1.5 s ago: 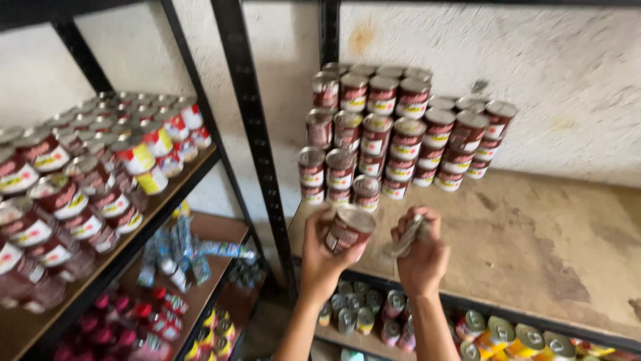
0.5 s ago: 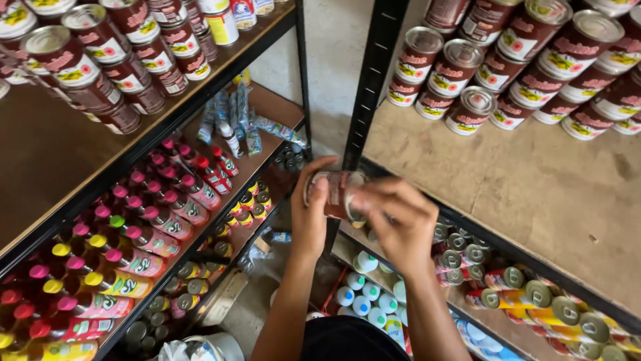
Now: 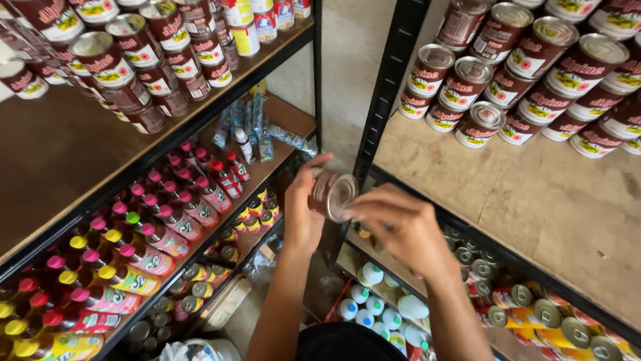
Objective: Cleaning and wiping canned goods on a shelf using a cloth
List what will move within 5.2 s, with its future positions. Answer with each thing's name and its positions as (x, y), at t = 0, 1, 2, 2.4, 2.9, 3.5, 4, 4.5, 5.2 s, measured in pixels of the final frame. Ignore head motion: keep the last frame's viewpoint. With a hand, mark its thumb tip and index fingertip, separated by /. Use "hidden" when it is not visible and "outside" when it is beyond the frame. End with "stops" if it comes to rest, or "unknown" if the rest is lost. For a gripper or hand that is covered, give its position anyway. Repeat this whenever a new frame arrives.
small white wiping cloth: (348, 212) (375, 182) (359, 201) (371, 200) (377, 176) (388, 192) (360, 177) (391, 188) (512, 219)
brown Alpine milk can: (333, 195) (342, 195) (339, 198) (347, 189) (356, 189) (356, 188) (349, 151) (368, 171) (458, 216)
left hand: (323, 178)/(335, 162) (329, 187)/(332, 185) (332, 185)/(334, 161) (346, 176)/(351, 163) (354, 172)/(364, 161) (350, 176)/(365, 165) (340, 139)/(364, 146) (353, 151)/(368, 151) (460, 186)/(476, 202)
right hand: (358, 185)/(350, 183) (377, 184)/(371, 176) (370, 208)/(361, 210) (375, 208)/(368, 212) (383, 189)/(372, 182) (379, 206)/(382, 201) (339, 204)/(336, 203) (386, 211)/(383, 197) (503, 231)/(501, 222)

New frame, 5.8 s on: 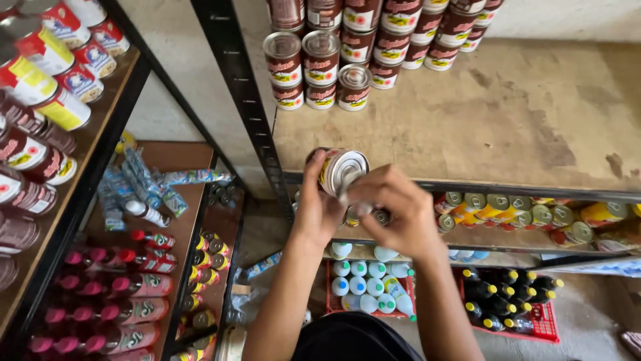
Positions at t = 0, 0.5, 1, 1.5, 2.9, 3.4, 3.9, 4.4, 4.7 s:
small white wiping cloth: (353, 191) (346, 182) (204, 253) (95, 311) (6, 347) (30, 335) (240, 253) (415, 158) (439, 65)
brown Alpine milk can: (340, 173) (305, 182) (155, 287) outside outside outside outside hidden hidden
left hand: (319, 150)/(338, 150) (307, 176)/(279, 159) (192, 268)/(111, 269) outside outside outside (97, 263)/(85, 260) (363, 201)/(361, 187) (382, 171)/(382, 157)
right hand: (351, 204)/(349, 203) (346, 192)/(343, 183) (211, 262)/(205, 255) (101, 311)/(92, 309) (15, 350)/(6, 349) (39, 333)/(30, 332) (248, 254)/(247, 239) (406, 168)/(413, 151) (447, 71)/(456, 50)

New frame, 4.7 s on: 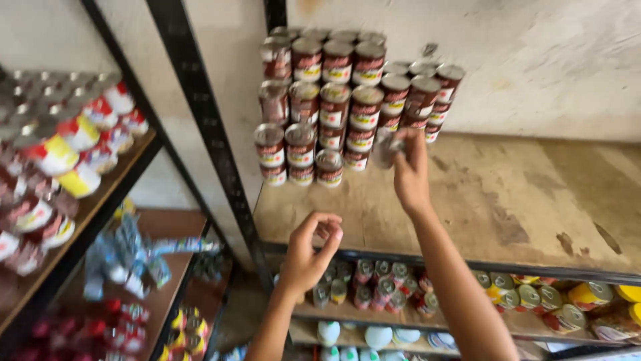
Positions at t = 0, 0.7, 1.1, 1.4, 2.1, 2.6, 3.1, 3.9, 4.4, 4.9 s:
small white wiping cloth: (387, 148) (391, 69) (385, 107) (380, 147) (364, 258) (340, 279) (348, 260) (342, 255) (339, 281) (346, 270)
brown Alpine milk can: (369, 63) (369, 63) (369, 63) (377, 49) (344, 239) (338, 258) (335, 264) (331, 269) (319, 274) (330, 276)
left hand: (338, 233)/(339, 221) (335, 226)/(337, 218) (336, 230)/(337, 221) (336, 228)/(337, 218) (315, 245)/(326, 223) (307, 244)/(323, 236) (313, 241)/(323, 237) (303, 242)/(319, 239) (291, 248)/(307, 243) (312, 261)/(319, 254)
right hand: (394, 153)/(398, 138) (360, 74)/(392, 55) (360, 69)/(385, 60) (364, 57)/(391, 36) (331, 268)/(347, 226) (343, 286)/(342, 281) (364, 258)/(355, 262) (346, 265)/(338, 267) (342, 299)/(338, 294) (356, 264)/(345, 261)

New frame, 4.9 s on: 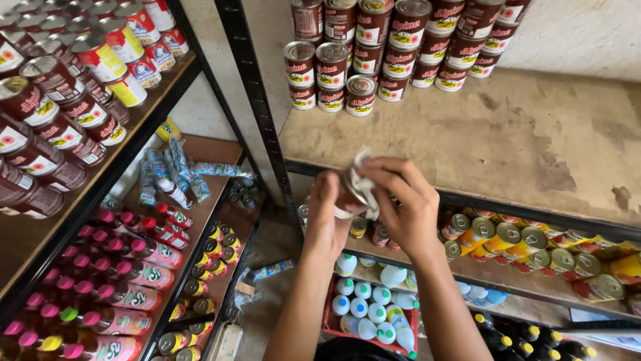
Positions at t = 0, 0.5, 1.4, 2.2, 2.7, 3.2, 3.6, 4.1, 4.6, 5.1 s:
small white wiping cloth: (363, 183) (367, 180) (343, 187) (346, 201) (370, 202) (377, 174) (362, 193) (367, 158) (353, 198) (402, 181)
brown Alpine milk can: (348, 194) (341, 189) (332, 176) (336, 184) (340, 193) (348, 199) (343, 183) (351, 168) (345, 163) (349, 161)
left hand: (332, 180)/(340, 176) (337, 180)/(346, 173) (328, 171)/(323, 152) (338, 177)/(340, 156) (331, 175)/(348, 153) (335, 188)/(350, 161) (326, 154)/(342, 146) (336, 130)/(355, 124) (323, 131)/(343, 127) (336, 138)/(331, 114)
right hand: (374, 180)/(362, 173) (369, 188)/(362, 183) (349, 199)/(344, 194) (348, 215)/(346, 211) (366, 198)/(365, 188) (379, 170)/(379, 163) (373, 198)/(362, 189) (378, 152)/(369, 150) (361, 202)/(351, 207) (404, 180)/(406, 174)

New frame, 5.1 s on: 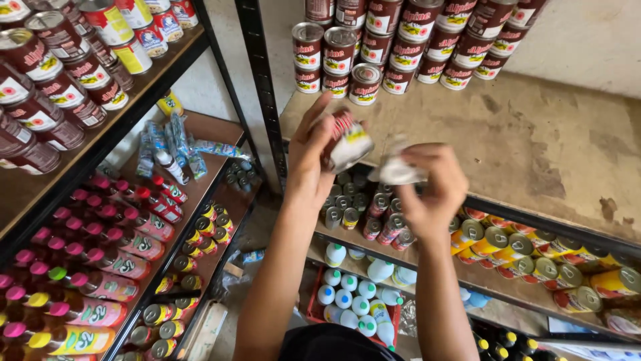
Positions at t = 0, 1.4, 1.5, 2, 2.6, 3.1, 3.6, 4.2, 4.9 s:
small white wiping cloth: (396, 167) (31, 169) outside outside outside outside (22, 183) (400, 108) outside
brown Alpine milk can: (345, 139) outside outside outside outside outside outside hidden hidden
left hand: (335, 119)/(333, 96) (2, 204)/outside outside outside outside outside outside (360, 77)/(359, 62) (393, 6)/outside
right hand: (397, 166)/(400, 161) (31, 174)/(4, 165) outside outside outside outside (28, 178)/(5, 167) (404, 105)/(392, 94) outside

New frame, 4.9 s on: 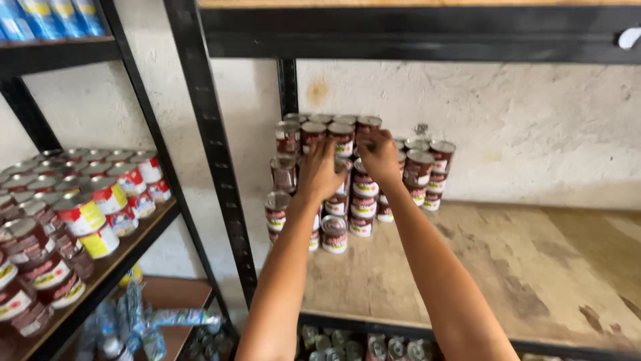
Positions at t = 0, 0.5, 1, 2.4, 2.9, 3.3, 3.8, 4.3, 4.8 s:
small white wiping cloth: (369, 146) hidden hidden (362, 336) (370, 332) (361, 312) (347, 333) (342, 352) (345, 340)
brown Alpine milk can: (342, 139) (347, 131) (345, 126) (349, 341) (344, 341) (340, 335) (342, 328) (331, 335) (337, 331)
left hand: (344, 169)/(338, 140) (349, 170)/(345, 138) (346, 158)/(336, 135) (334, 316)/(336, 311) (338, 314)/(337, 309) (328, 304)/(333, 299) (315, 301)/(325, 287) (302, 302)/(312, 285) (312, 302)/(322, 284)
right hand: (361, 145)/(361, 139) (350, 139)/(361, 120) (338, 133)/(360, 127) (379, 332)/(363, 324) (383, 328)/(368, 340) (368, 328)/(361, 323) (354, 354)/(348, 354) outside/(349, 360) outside

